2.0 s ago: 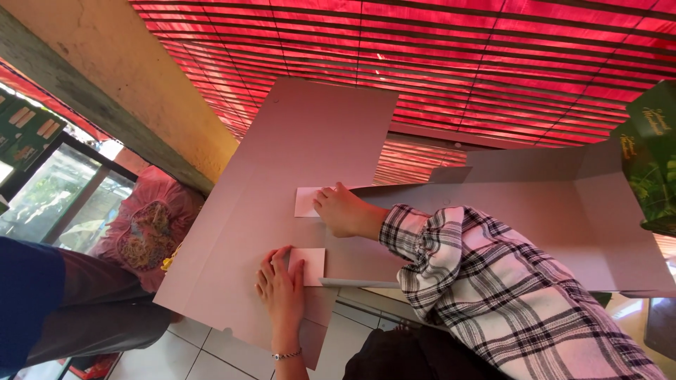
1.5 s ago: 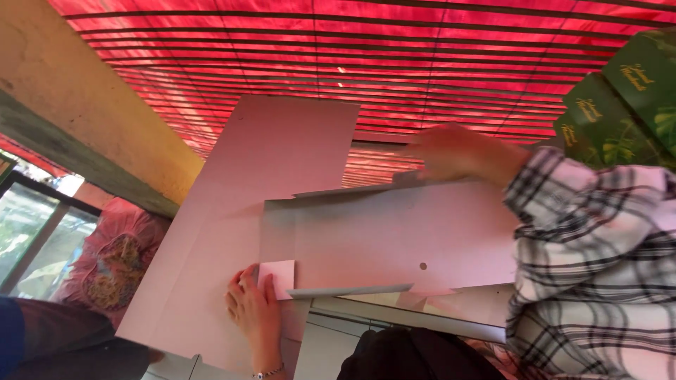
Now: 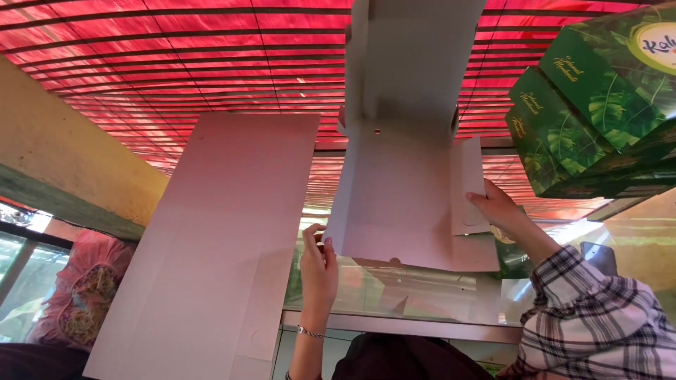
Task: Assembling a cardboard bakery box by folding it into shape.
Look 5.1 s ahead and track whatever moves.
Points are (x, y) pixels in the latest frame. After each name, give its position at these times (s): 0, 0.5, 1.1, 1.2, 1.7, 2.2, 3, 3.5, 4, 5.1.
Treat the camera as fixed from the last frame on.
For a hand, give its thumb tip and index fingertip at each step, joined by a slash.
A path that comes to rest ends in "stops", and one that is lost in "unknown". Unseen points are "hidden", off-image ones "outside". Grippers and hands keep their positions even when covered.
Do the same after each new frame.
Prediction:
green cardboard bakery box with gray interior: (407, 142) (419, 155) (420, 158) (421, 157) (413, 165) (416, 165) (406, 176) (393, 177) (403, 179) (394, 172)
left hand: (332, 241)/(323, 229) (376, 267)/(370, 253) (379, 254)/(372, 253) (387, 260)/(380, 257) (399, 270)/(383, 267) (402, 273)/(388, 269) (369, 275)/(357, 269) (453, 323)/(439, 283) (467, 297)/(452, 302) (450, 292)/(451, 265)
right hand: (467, 194)/(465, 181) (390, 302)/(383, 260) (417, 266)/(423, 261) (414, 262)/(419, 251) (421, 276)/(414, 249) (417, 275)/(409, 259) (411, 276)/(405, 260) (473, 276)/(470, 282) (473, 276)/(470, 286) (445, 267)/(442, 276)

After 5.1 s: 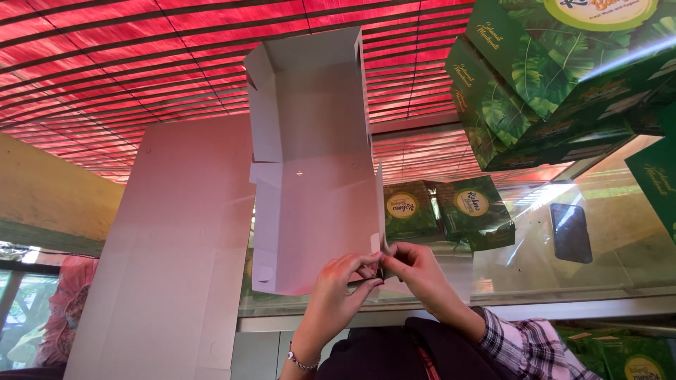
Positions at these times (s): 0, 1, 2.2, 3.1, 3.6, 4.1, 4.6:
green cardboard bakery box with gray interior: (319, 169) (321, 173) (320, 180) (311, 207) (362, 193) (367, 191) (381, 216)
left hand: (379, 282)/(378, 257) (379, 269)/(375, 274) (391, 230)/(380, 234) (244, 312)/(266, 284) (288, 210)/(238, 205) (313, 228)/(304, 192) (330, 236)/(316, 219)
right hand: (384, 256)/(383, 265) (393, 272)/(396, 267) (395, 276)/(398, 264) (393, 249)/(378, 233) (355, 244)/(349, 234) (350, 291)/(347, 270) (313, 189)/(326, 181)

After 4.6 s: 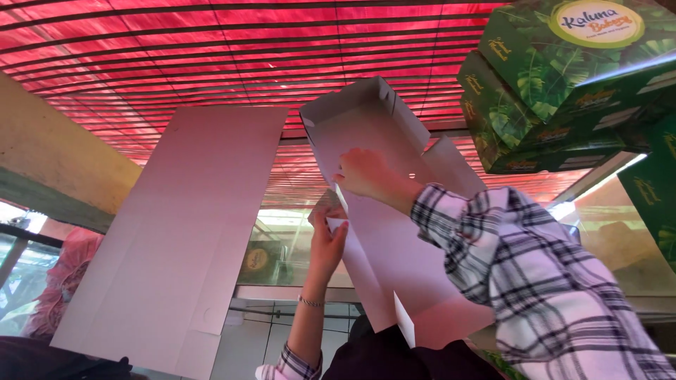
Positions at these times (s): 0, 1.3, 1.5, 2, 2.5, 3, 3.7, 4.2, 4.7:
green cardboard bakery box with gray interior: (396, 211) (423, 213) (427, 207) (436, 205) (462, 201) (433, 205) (405, 197) (365, 197) (347, 200)
left hand: (345, 227)/(333, 209) (331, 199)/(328, 207) (333, 198)/(329, 207) (329, 193)/(323, 203) (340, 193)/(332, 204) (360, 220)/(335, 200) (336, 207)/(324, 199) (309, 187)/(302, 182) (356, 236)/(348, 225)
right hand: (334, 178)/(347, 172) (353, 208)/(355, 196) (357, 209)/(357, 196) (384, 222)/(383, 210) (390, 228)/(387, 214) (387, 229)/(383, 213) (361, 217)/(355, 199) (433, 195)/(464, 172) (418, 189)/(420, 176)

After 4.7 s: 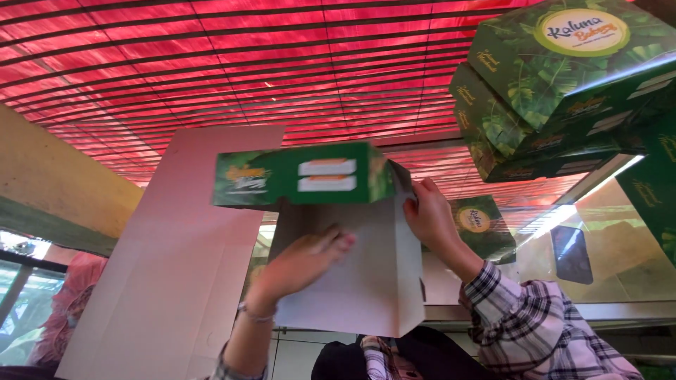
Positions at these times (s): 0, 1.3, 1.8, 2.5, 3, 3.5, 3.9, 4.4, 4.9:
green cardboard bakery box with gray interior: (338, 216) (306, 220) (314, 229) (299, 239) (301, 238) (303, 236) (309, 234) (322, 229) (326, 221)
left hand: (346, 254)/(340, 243) (335, 172)/(343, 170) (360, 212)/(352, 202) (365, 224)/(359, 216) (368, 222)/(370, 216) (370, 220)/(375, 213) (377, 220)/(384, 213) (381, 216)/(388, 210) (430, 264)/(400, 227)
right hand: (407, 202)/(408, 190) (392, 209)/(402, 211) (395, 209)/(396, 211) (382, 215)/(384, 218) (381, 217)/(387, 216) (383, 220)/(393, 213) (390, 218)/(402, 213) (397, 202)/(406, 205) (383, 157)/(386, 157)

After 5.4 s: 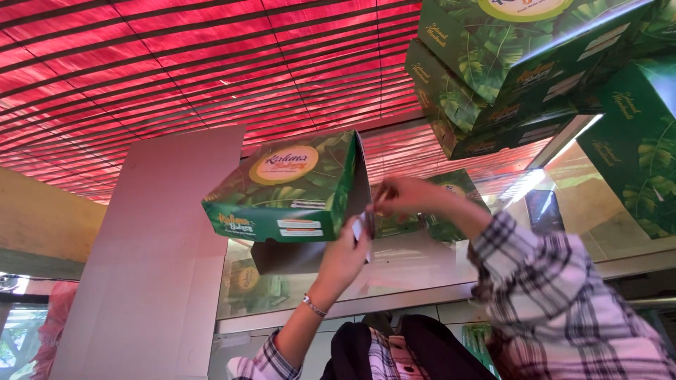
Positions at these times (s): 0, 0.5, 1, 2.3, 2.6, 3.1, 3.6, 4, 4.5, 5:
green cardboard bakery box with gray interior: (301, 201) (304, 180) (300, 191) (291, 208) (291, 218) (319, 228) (329, 203) (327, 189) (368, 164) (374, 156)
left hand: (368, 232)/(359, 213) (347, 209)/(339, 211) (342, 252)/(337, 239) (351, 249)/(348, 239) (358, 239)/(357, 236) (329, 252)/(330, 261) (312, 247)/(291, 263) (323, 238)/(322, 239) (319, 235)/(325, 228) (341, 224)/(352, 223)
right hand: (369, 206)/(378, 199) (367, 233)/(367, 238) (362, 230)/(358, 233) (358, 256)/(370, 237) (369, 240)/(376, 232) (420, 205)/(430, 197) (419, 201)/(429, 194) (348, 238)/(361, 229) (343, 232)/(347, 218) (363, 228)/(358, 217)

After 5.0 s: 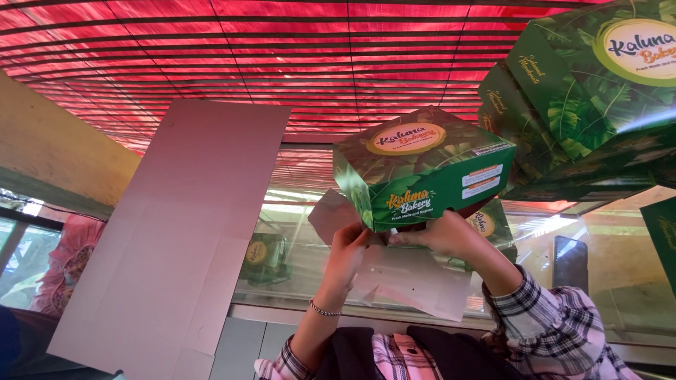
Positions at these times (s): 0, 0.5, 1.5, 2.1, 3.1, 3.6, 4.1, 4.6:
green cardboard bakery box with gray interior: (423, 169) (425, 171) (423, 169) (440, 177) (440, 186) (428, 199) (451, 181) (428, 178)
left hand: (372, 228)/(382, 229) (384, 235)/(385, 237) (387, 232)/(398, 231) (382, 228)/(382, 233) (363, 228)/(357, 221) (340, 240)/(323, 199) (359, 166)/(365, 135) (346, 165)/(341, 144)
right hand: (396, 239)/(392, 227) (413, 244)/(409, 229) (419, 240)/(414, 225) (401, 228)/(398, 227) (410, 233)/(406, 221) (484, 250)/(466, 221) (500, 237)/(493, 203) (472, 198)/(484, 176)

